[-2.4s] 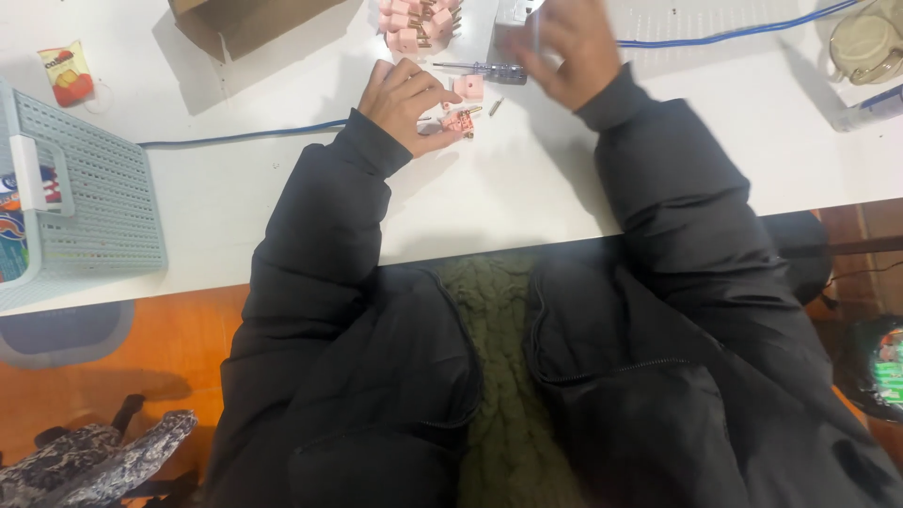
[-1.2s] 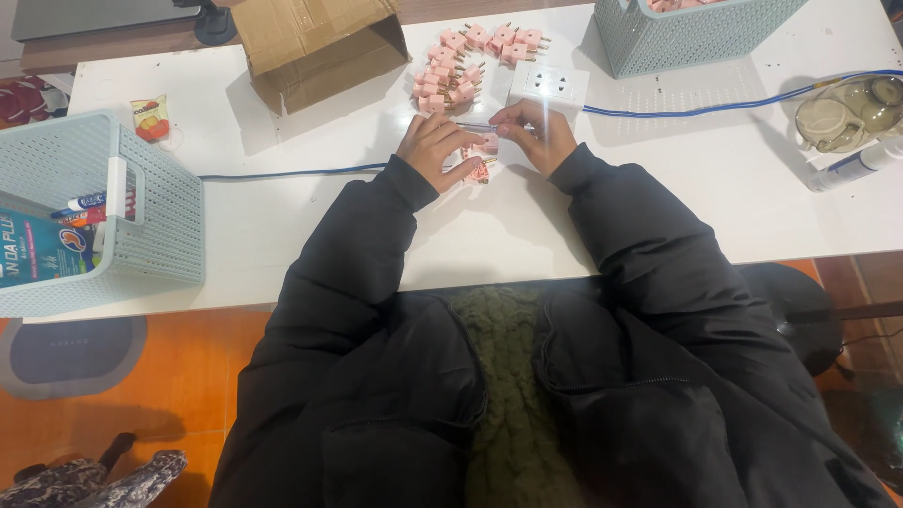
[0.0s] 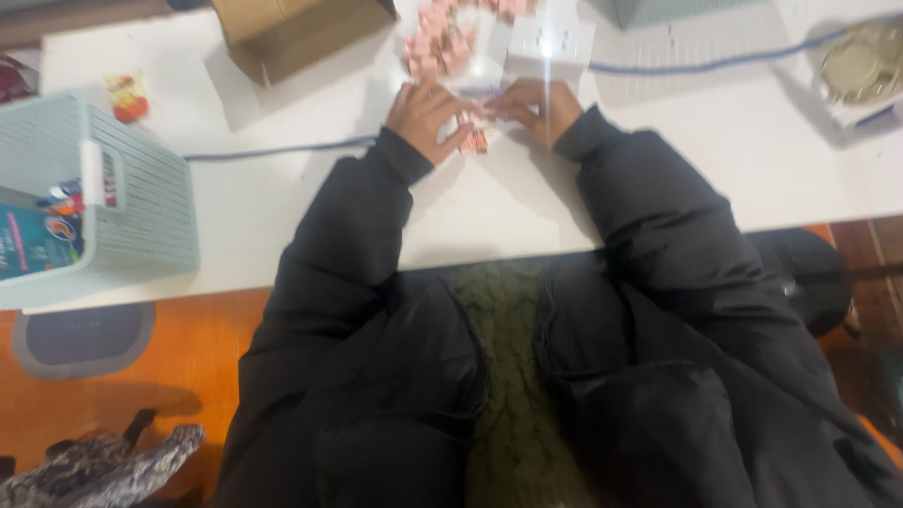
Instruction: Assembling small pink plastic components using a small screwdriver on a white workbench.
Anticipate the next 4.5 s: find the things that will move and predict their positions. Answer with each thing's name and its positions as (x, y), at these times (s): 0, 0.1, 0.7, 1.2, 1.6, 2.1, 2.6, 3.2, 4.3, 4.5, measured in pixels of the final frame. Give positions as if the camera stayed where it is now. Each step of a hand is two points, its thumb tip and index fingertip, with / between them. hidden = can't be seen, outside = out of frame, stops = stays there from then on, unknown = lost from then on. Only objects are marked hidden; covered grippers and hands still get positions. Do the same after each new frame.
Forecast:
left hand: (471, 122)/(475, 115) (474, 130)/(476, 128) (477, 150)/(479, 142) (480, 154)/(481, 146) (482, 150)/(481, 151) (473, 131)/(478, 128) (465, 124)/(475, 115) (471, 126)/(483, 109) (479, 141)/(492, 108) (478, 143)/(493, 110)
right hand: (497, 111)/(488, 109) (495, 129)/(490, 130) (498, 141)/(492, 140) (498, 147)/(493, 146) (496, 152)/(491, 149) (491, 124)/(489, 119) (484, 122)/(481, 117) (491, 120)/(487, 123) (488, 138)/(489, 135) (489, 140)/(488, 137)

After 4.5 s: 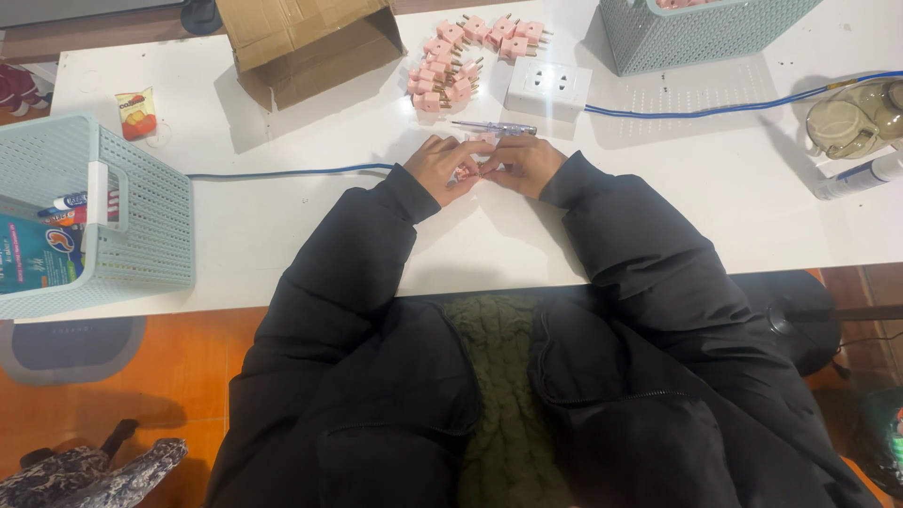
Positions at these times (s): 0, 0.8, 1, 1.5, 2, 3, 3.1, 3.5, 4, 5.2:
left hand: (476, 177)/(491, 148) (477, 177)/(492, 149) (477, 176)/(492, 149) (478, 176)/(492, 150) (475, 171)/(490, 150) (478, 180)/(491, 150) (478, 179)/(490, 150) (477, 178)/(487, 154) (479, 179)/(488, 150) (421, 133)/(418, 119)

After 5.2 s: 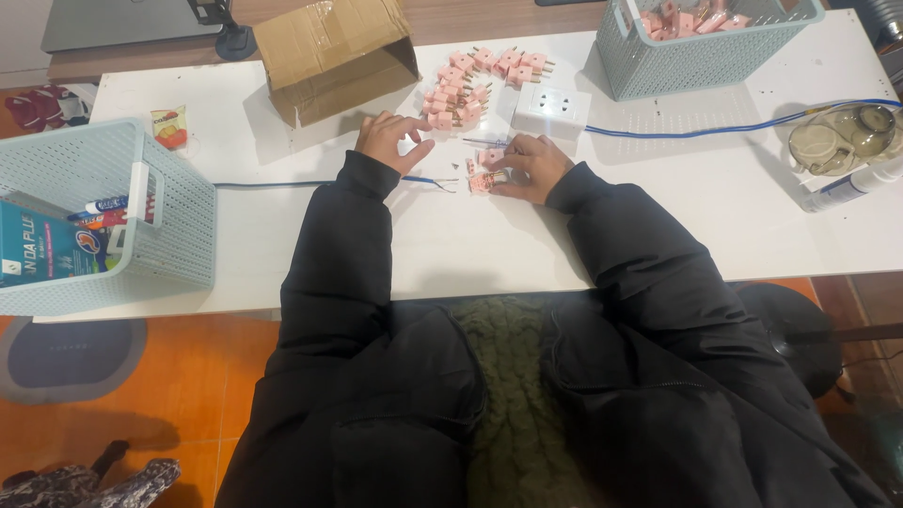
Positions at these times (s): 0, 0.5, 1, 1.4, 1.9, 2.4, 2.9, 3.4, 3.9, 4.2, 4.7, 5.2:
small clear-handled screwdriver: (495, 143) (495, 143) (495, 143) (495, 143) (495, 143) (495, 143) (495, 143) (495, 143) (507, 141) (508, 141) (512, 111) (526, 100)
left hand: (432, 145)/(430, 132) (445, 156)/(447, 151) (457, 166)/(458, 157) (471, 167)/(470, 159) (468, 168)/(470, 156) (470, 166)/(468, 158) (482, 176)/(488, 163) (481, 179)/(485, 169) (482, 183)/(487, 166) (439, 180)/(435, 171) (432, 166)/(429, 149) (487, 177)/(483, 160)
right hand: (493, 193)/(495, 171) (488, 188)/(494, 169) (484, 192)/(483, 166) (486, 187)/(486, 167) (489, 188)/(490, 168) (490, 189)/(491, 170) (487, 192)/(491, 161) (501, 153)/(507, 143) (506, 148)/(512, 136) (510, 146)/(519, 141) (517, 113)/(519, 108) (531, 91)/(533, 61)

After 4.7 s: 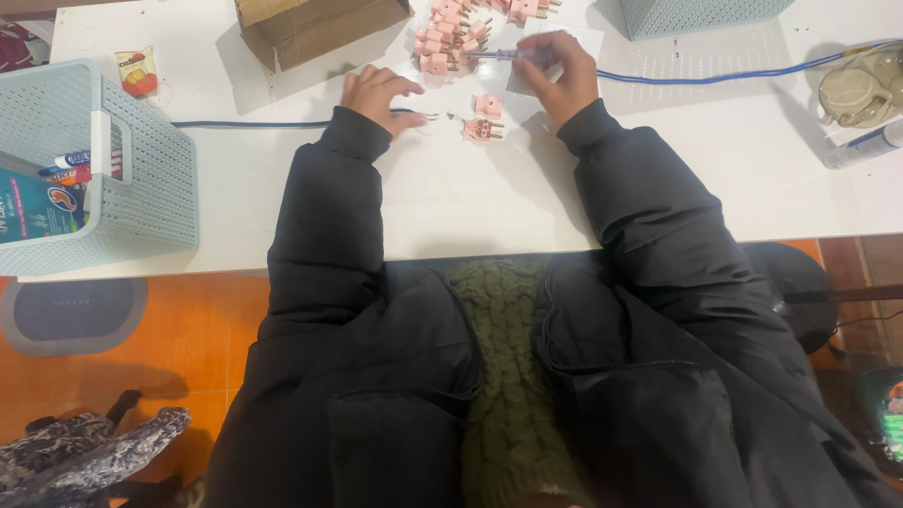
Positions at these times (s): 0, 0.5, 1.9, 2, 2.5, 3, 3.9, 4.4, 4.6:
small clear-handled screwdriver: (511, 55) (526, 41) (506, 68) (506, 67) (502, 72) (500, 83) stops
left hand: (426, 119)/(422, 100) (485, 131)/(481, 113) (487, 134)/(479, 128) stops
right hand: (519, 58)/(521, 52) (534, 31)/outside (508, 59)/(509, 26) (512, 59)/(511, 19) (513, 64)/(506, 26) (505, 73)/(505, 43) (515, 71)/(505, 42) (503, 73)/(506, 47) (493, 79)/(507, 52)

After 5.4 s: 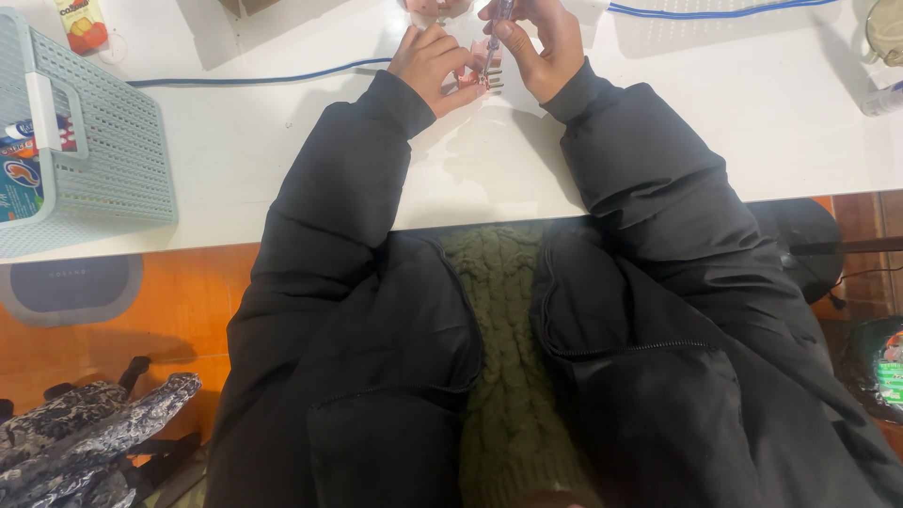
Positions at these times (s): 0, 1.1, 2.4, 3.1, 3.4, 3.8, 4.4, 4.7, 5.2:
small clear-handled screwdriver: (495, 34) (487, 49) (486, 44) (486, 42) (488, 41) (486, 40) (492, 34) (489, 35) (511, 45)
left hand: (486, 86)/(468, 78) (487, 88)/(474, 78) (486, 90)/(473, 76) (485, 89)/(469, 79) (485, 89)/(472, 78) (484, 90)/(474, 75) (484, 89)/(474, 77) (482, 89)/(470, 79) (459, 75)/(452, 54)
right hand: (500, 17)/(494, 18) (489, 40)/(476, 9) (491, 35)/(476, 8) (492, 32)/(477, 4) (483, 37)/(476, 6) (490, 34)/(477, 11) (488, 29)/outside (495, 29)/outside (487, 44)/(496, 22)

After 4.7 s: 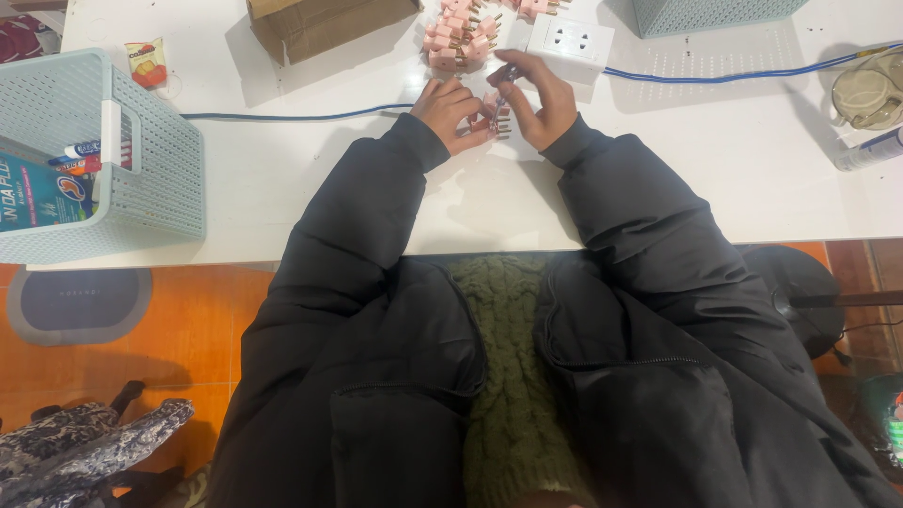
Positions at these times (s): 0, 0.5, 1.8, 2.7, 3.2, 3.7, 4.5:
small clear-handled screwdriver: (501, 85) (520, 96) (510, 117) stops
pink plug cover: (491, 103) (493, 103) (486, 123) stops
left hand: (493, 132)/(482, 124) (473, 119)/(467, 102) (447, 106)/(452, 104) (457, 108)/(448, 114) (455, 109)/(450, 117) stops
right hand: (507, 80)/(500, 53) (498, 95)/(507, 77) (484, 136)/(495, 114) stops

